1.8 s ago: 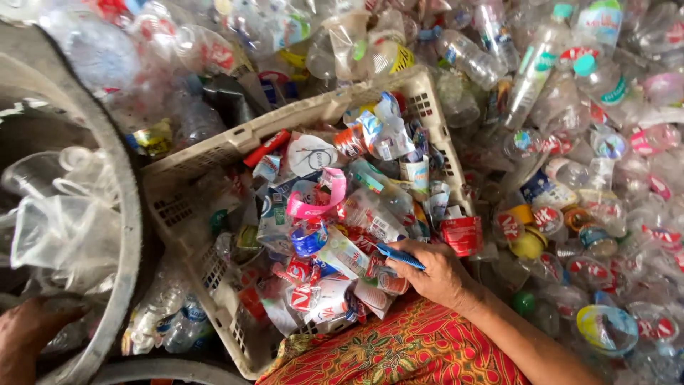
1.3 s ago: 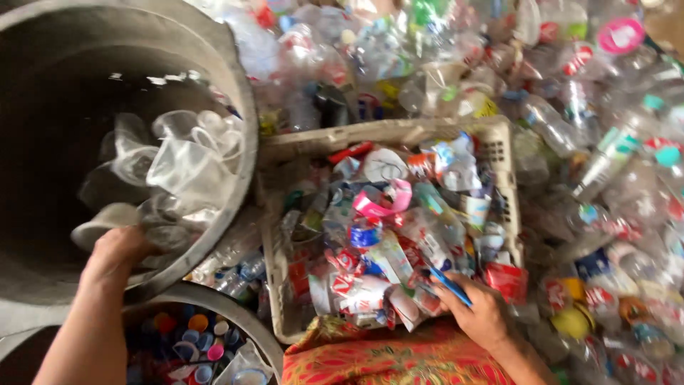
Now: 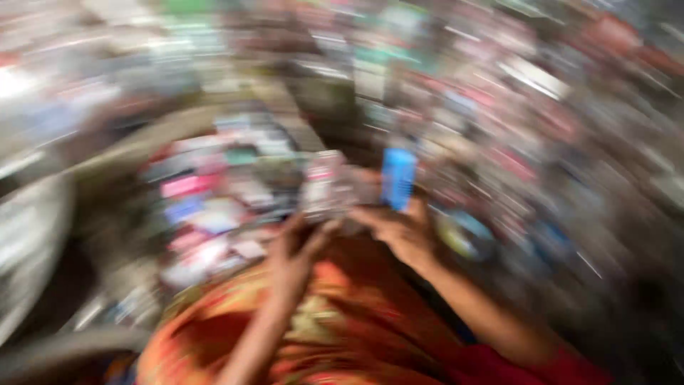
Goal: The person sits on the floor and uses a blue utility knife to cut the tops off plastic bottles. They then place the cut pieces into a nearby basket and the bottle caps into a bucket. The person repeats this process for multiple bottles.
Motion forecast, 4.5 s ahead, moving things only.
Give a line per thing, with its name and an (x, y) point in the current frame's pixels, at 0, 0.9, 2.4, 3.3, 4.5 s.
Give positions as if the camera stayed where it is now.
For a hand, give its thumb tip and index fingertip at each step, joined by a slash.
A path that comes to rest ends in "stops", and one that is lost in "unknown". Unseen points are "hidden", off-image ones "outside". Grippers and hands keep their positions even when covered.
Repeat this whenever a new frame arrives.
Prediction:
blue utility knife: (398, 180) hidden (234, 325) outside hidden
clear plastic cup with red label: (327, 184) hidden (194, 379) outside outside
small clear plastic bottle: (366, 187) outside hidden hidden hidden
left hand: (336, 230)/(324, 211) (322, 241)/(332, 232) outside/(160, 375) outside outside
right hand: (368, 216)/(364, 185) outside (240, 370)/(235, 356) outside outside

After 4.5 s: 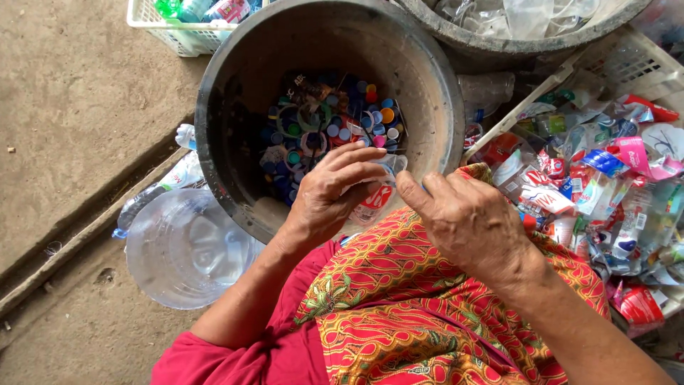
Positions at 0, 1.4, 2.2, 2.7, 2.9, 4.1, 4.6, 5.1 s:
blue utility knife: hidden (452, 238) (512, 256) (585, 223) outside (627, 212) (615, 232) (568, 226)
clear plastic cup with red label: (376, 192) (427, 229) (457, 274) (517, 217) (535, 215) (568, 185) (568, 190) (551, 220)
left hand: (381, 181)/(388, 170) (426, 275)/(442, 209) (447, 278)/(468, 230) (502, 229)/(513, 218) (505, 225)/(522, 212) (529, 201)/(561, 193) (561, 202)/(558, 180) (576, 225)/(559, 202)
right hand: (430, 190)/(395, 166) (425, 243)/(435, 231) (464, 259)/(468, 251) (539, 208)/(558, 208) (681, 193)/outside (607, 195)/(603, 194) (587, 210)/(593, 212) (564, 206)/(572, 195)

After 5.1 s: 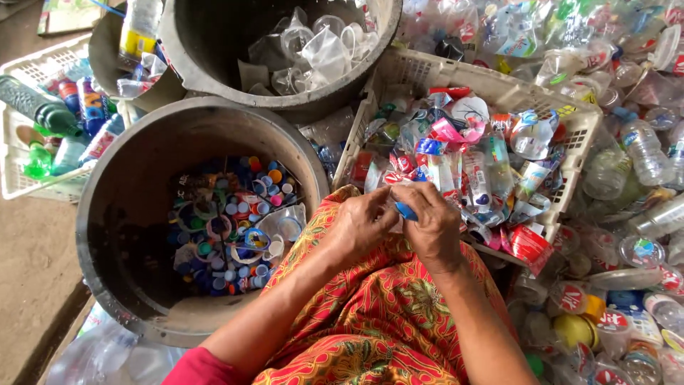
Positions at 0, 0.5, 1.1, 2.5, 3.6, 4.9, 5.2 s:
blue utility knife: (406, 211) (458, 176) (452, 161) (457, 171) (544, 341) (511, 268) (529, 267)
clear plastic cup with red label: (392, 212) (409, 196) (405, 196) (367, 156) hidden hidden hidden
clear plastic cup with red label: (609, 375) (609, 375) (609, 375) hidden (576, 326) (532, 344) outside
left hand: (402, 210)/(396, 195) (412, 199)/(407, 174) (403, 184)/(396, 200) (355, 147)/(361, 146) (433, 301)/(445, 288) (442, 268)/(437, 238) (436, 252)/(427, 248)
right hand: (399, 196)/(394, 187) (427, 164)/(431, 166) (425, 154)/(429, 155) (446, 173)/(455, 159) (532, 335)/(536, 331) (475, 256)/(476, 244) (488, 251)/(473, 234)

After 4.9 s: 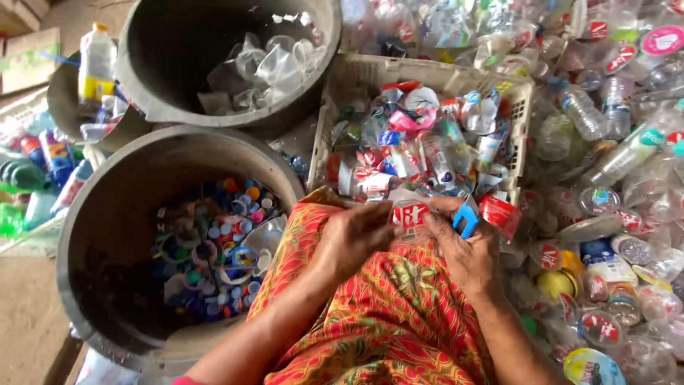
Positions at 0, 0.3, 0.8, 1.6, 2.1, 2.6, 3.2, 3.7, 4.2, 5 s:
blue utility knife: (465, 220) (476, 214) (442, 227) (414, 223) (367, 202) (389, 288) (380, 220) (366, 212) (378, 220) (396, 233)
clear plastic cup with red label: (409, 217) (400, 225) (411, 227) (366, 220) (261, 212) (227, 213) (198, 232) (234, 215) (254, 204) (309, 228)
left hand: (403, 232)/(395, 207) (394, 218)/(386, 217) (405, 223)/(400, 225) (389, 199)/(400, 190) (345, 177)/(348, 171) (321, 182)/(323, 174) (323, 188)/(324, 180) (335, 185)/(337, 180) (343, 187)/(343, 181) (359, 249)/(344, 185)
right hand: (432, 216)/(432, 207) (439, 207)/(425, 196) (443, 201)/(416, 207) (420, 178)/(404, 201) (370, 213)/(360, 176) (375, 247)/(361, 235) (380, 244)/(373, 202) (368, 219)/(360, 191) (366, 215)/(350, 186) (374, 212)/(373, 204)

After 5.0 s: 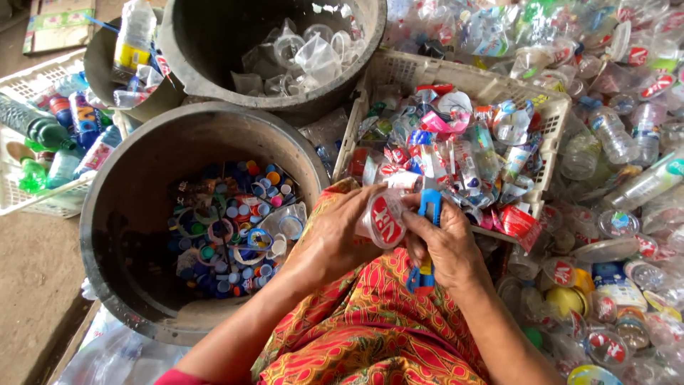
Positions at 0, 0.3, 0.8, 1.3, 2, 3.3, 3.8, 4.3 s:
blue utility knife: (426, 235) (425, 220) (399, 236) (423, 229) (508, 209) (459, 171) (463, 254) (463, 299)
clear plastic cup with red label: (385, 217) (386, 212) (377, 208) (384, 210) (390, 236) hidden hidden hidden
left hand: (391, 247)/(383, 182) (387, 234)/(384, 183) (391, 233)/(389, 196) (380, 232)/(382, 164) (388, 248)/(387, 246) (368, 177)/(377, 158) (462, 247)/(456, 244) (426, 291)/(439, 282)
right hand: (406, 212)/(405, 204) (402, 209)/(407, 200) (382, 234)/(377, 225) (387, 226)/(392, 221) (510, 171)/(513, 172) (449, 168)/(446, 165) (462, 258)/(467, 252) (451, 296)/(448, 298)

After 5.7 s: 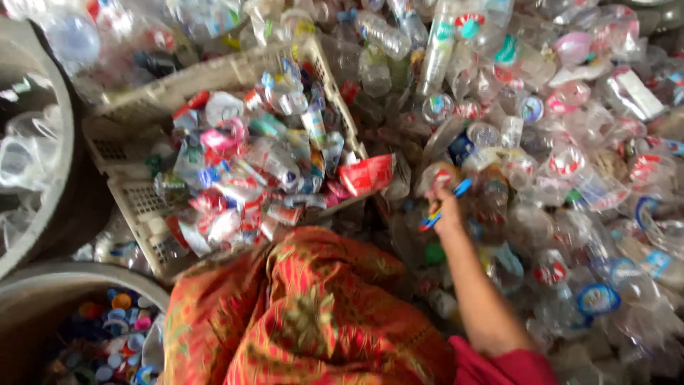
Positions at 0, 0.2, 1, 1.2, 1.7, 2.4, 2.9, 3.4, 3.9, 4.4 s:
blue utility knife: (447, 203) (457, 189) (207, 280) (175, 363) (64, 305) (189, 320) (153, 304) (235, 315) (206, 319) (168, 339)
clear plastic cup with red label: (439, 180) (431, 164) (171, 314) (119, 356) outside (125, 364) (137, 319) (126, 322) (90, 351) outside
right hand: (438, 188)/(440, 186) (441, 166)/(445, 168) (189, 308)/(170, 278) outside/(120, 381) (28, 352)/(36, 335) (160, 327)/(173, 311) (173, 297)/(116, 295) (188, 303)/(162, 287) (153, 320)/(152, 296) (157, 360)/(134, 351)

